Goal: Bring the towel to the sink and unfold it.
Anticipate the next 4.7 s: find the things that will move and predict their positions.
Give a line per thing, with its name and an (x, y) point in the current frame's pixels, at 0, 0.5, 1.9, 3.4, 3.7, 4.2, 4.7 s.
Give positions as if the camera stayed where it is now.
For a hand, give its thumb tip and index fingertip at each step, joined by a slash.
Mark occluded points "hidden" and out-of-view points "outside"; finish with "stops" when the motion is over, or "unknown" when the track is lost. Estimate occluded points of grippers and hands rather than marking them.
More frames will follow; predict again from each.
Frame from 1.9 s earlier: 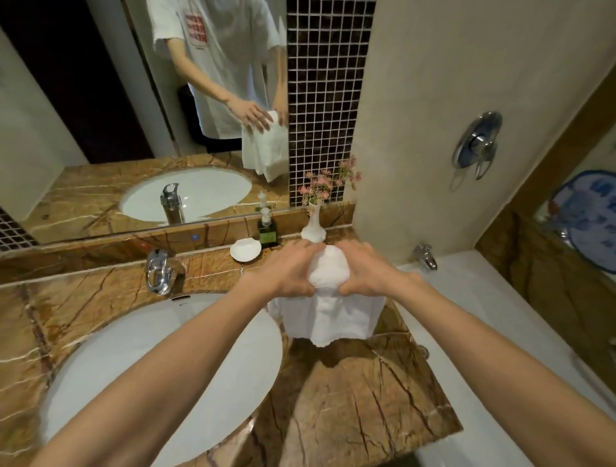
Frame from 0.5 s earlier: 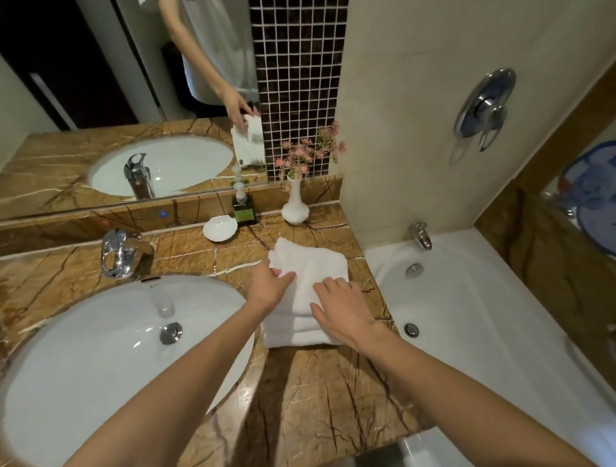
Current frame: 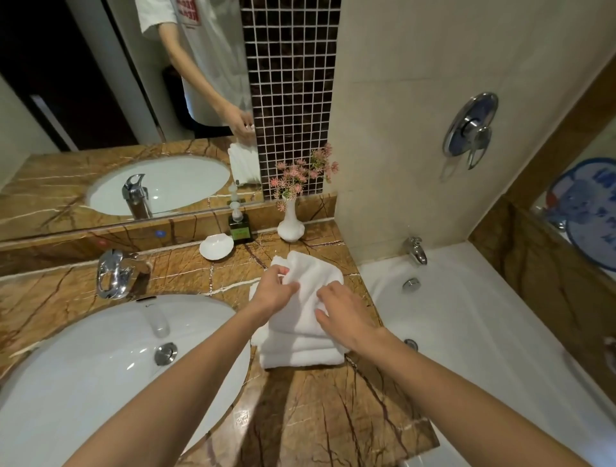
white towel: (306, 291) (305, 260) (7, 325) outside outside outside outside
left hand: (298, 279)/(290, 272) (289, 257)/(290, 239) outside outside outside outside outside
right hand: (317, 305)/(319, 292) (325, 258)/(325, 264) (49, 232)/(59, 258) outside outside outside outside

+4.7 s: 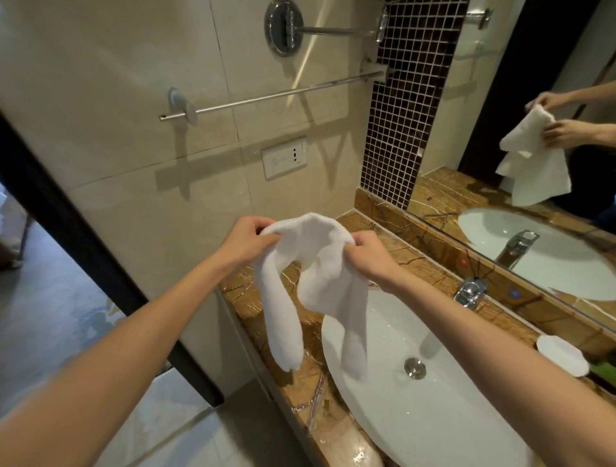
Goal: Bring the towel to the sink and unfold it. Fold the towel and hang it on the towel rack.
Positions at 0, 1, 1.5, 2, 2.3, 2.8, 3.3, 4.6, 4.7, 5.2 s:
white towel: (313, 250) (308, 289) (321, 290) (327, 283) (350, 273) (386, 306) (415, 378) (361, 436) (361, 438) (365, 445)
left hand: (274, 239)/(287, 236) (268, 264)/(247, 272) (261, 292)/(246, 276) (241, 277)/(251, 270) (266, 252)/(274, 248) (306, 262)/(313, 257) (331, 301)/(334, 293) (280, 339)/(319, 339) (279, 335)/(318, 336) (281, 334)/(314, 333)
right hand: (350, 249)/(344, 261) (372, 278)/(372, 279) (401, 272)/(390, 275) (411, 273)/(403, 273) (436, 284)/(429, 282) (502, 364)/(492, 359) outside outside outside outside

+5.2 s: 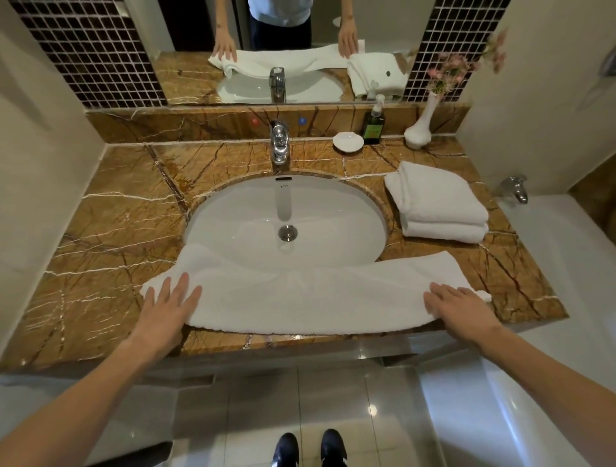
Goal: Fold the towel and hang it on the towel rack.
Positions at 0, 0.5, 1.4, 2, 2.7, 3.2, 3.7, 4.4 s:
white towel: (313, 299) (318, 296) (317, 293) (319, 293) (314, 292) (309, 293) (303, 291) (295, 290)
left hand: (166, 316)/(198, 280) (228, 282)/(218, 256) (201, 270)/(182, 251) (178, 265)/(171, 272) (175, 270)/(158, 255) (223, 270)/(198, 252) (219, 265)/(193, 247) (209, 266)/(182, 248)
right hand: (444, 314)/(424, 294) (408, 281)/(415, 259) (401, 282)/(415, 259) (401, 282)/(416, 258) (401, 282)/(415, 259) (396, 285)/(410, 260) (392, 285)/(406, 260) (380, 283)/(394, 257)

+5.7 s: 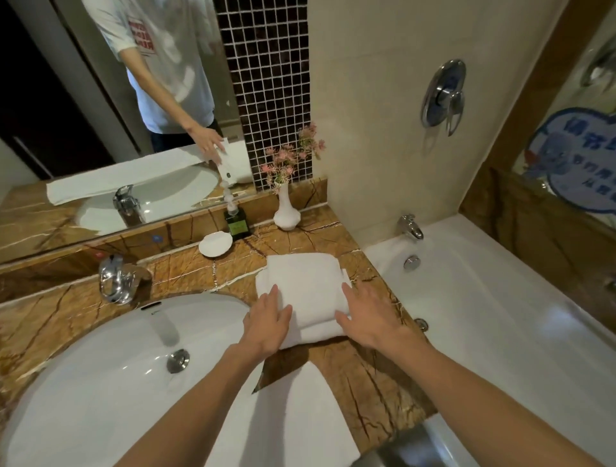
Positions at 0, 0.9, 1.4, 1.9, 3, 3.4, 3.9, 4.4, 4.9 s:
white towel: (308, 287) (310, 267) (298, 234) (305, 235) (307, 259) (298, 248) (296, 233) (280, 232) (239, 299)
left hand: (287, 303)/(273, 284) (298, 251)/(299, 254) (298, 211)/(301, 207) (289, 192)/(294, 184) (278, 229)/(303, 203) (291, 221)/(301, 192) (275, 187)/(273, 195) (221, 191)/(219, 197) (152, 265)/(134, 263)
right hand: (337, 310)/(345, 281) (314, 276)/(326, 263) (291, 236)/(296, 231) (309, 210)/(295, 202) (293, 193)/(290, 195) (287, 220)/(284, 190) (312, 210)/(306, 201) (313, 207)/(323, 203) (287, 275)/(309, 267)

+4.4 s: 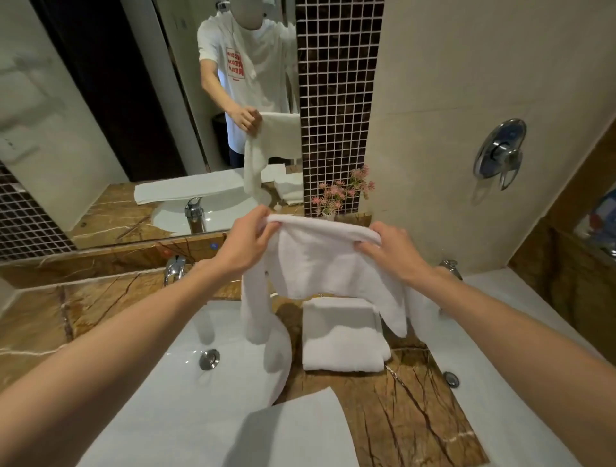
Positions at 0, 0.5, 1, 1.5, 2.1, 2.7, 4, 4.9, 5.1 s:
white towel: (322, 262) (278, 315) (213, 367) (198, 406) (166, 416) (173, 421) outside (160, 461) outside
left hand: (279, 220)/(277, 224) (215, 273)/(202, 268) (138, 364)/(104, 356) (69, 422)/(68, 408) (26, 438)/(25, 429) (22, 432)/(35, 415) outside/(35, 461) outside outside
right hand: (355, 244)/(364, 242) (323, 301)/(343, 298) (324, 342)/(315, 350) (319, 369)/(306, 357) (303, 385)/(289, 368) (332, 388)/(319, 383) outside outside outside

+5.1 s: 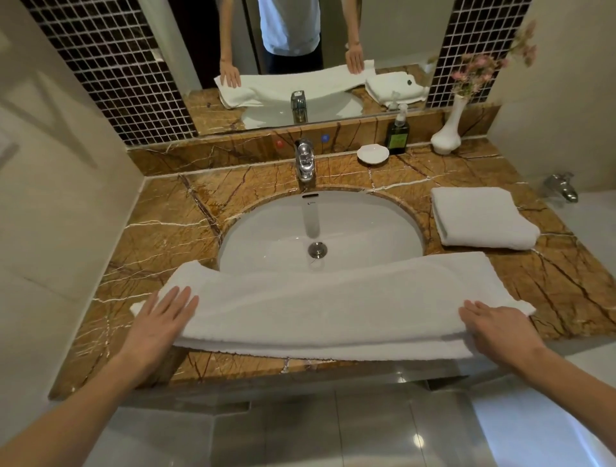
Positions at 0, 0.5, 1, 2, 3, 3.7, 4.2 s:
white towel: (332, 306) (333, 309) (338, 310) (309, 312) (325, 312) (337, 313) (333, 307)
left hand: (160, 328)/(191, 291) (180, 344)/(194, 303) (228, 283)/(235, 270) (216, 286)/(216, 279) (219, 269)/(212, 272) (215, 266)/(211, 245) (232, 293)/(216, 267)
right hand: (466, 331)/(460, 323) (469, 327)/(462, 317) (454, 312)/(465, 319) (268, 287)/(264, 283) (284, 275)/(289, 277) (290, 274)/(297, 279) (258, 324)/(262, 289)

